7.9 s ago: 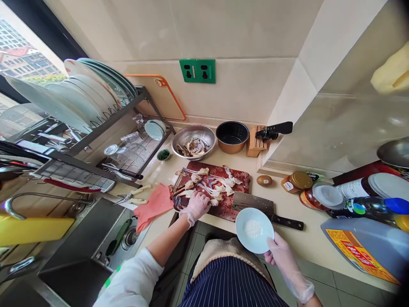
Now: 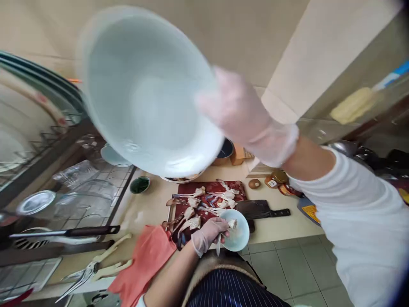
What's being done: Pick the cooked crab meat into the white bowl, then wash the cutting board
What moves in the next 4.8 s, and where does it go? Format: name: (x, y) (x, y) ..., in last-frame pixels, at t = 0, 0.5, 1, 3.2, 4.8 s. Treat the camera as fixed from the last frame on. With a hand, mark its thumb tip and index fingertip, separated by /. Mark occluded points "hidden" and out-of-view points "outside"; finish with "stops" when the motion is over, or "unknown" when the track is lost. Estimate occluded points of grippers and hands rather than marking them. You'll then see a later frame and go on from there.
large pale blue plate: hidden (311, 246) (288, 237) (291, 223) (283, 211)
cleaver with dark handle: (261, 210) (261, 210) (261, 210) (254, 200) (238, 181)
raw frog leg with dark foot: hidden (229, 226) (241, 223) (279, 215) (279, 215)

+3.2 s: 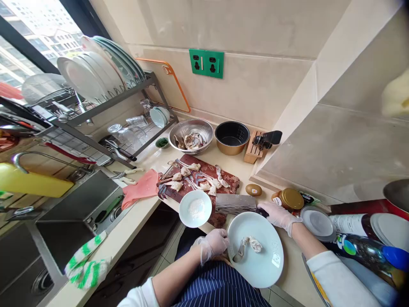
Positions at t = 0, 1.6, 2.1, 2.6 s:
large pale blue plate: (256, 249) (256, 231) stops
cleaver with dark handle: (243, 205) (235, 177) (227, 177) (229, 181)
left hand: (229, 244)/(230, 246) (191, 181)/(196, 181) unknown
right hand: (265, 217)/(258, 212) (230, 196)/(233, 193) (223, 199)/(230, 193) (207, 221)/(210, 213)

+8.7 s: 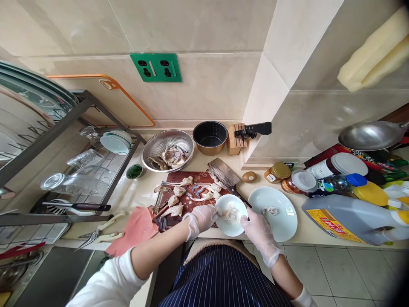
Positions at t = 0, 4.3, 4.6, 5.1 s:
pale raw frog leg: (226, 214) (223, 211) (219, 207) (268, 194)
left hand: (217, 215)/(217, 215) (223, 214)/(220, 216) (218, 209)/(216, 212) (263, 196)/(259, 199)
right hand: (245, 216)/(243, 206) (244, 219)/(240, 211) (238, 217)/(234, 209) (268, 244)/(259, 237)

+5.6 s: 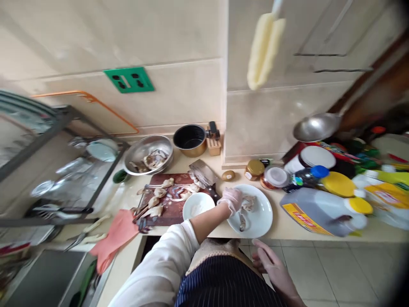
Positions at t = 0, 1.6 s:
right hand: (255, 247)/(250, 242) (211, 223)/(209, 222)

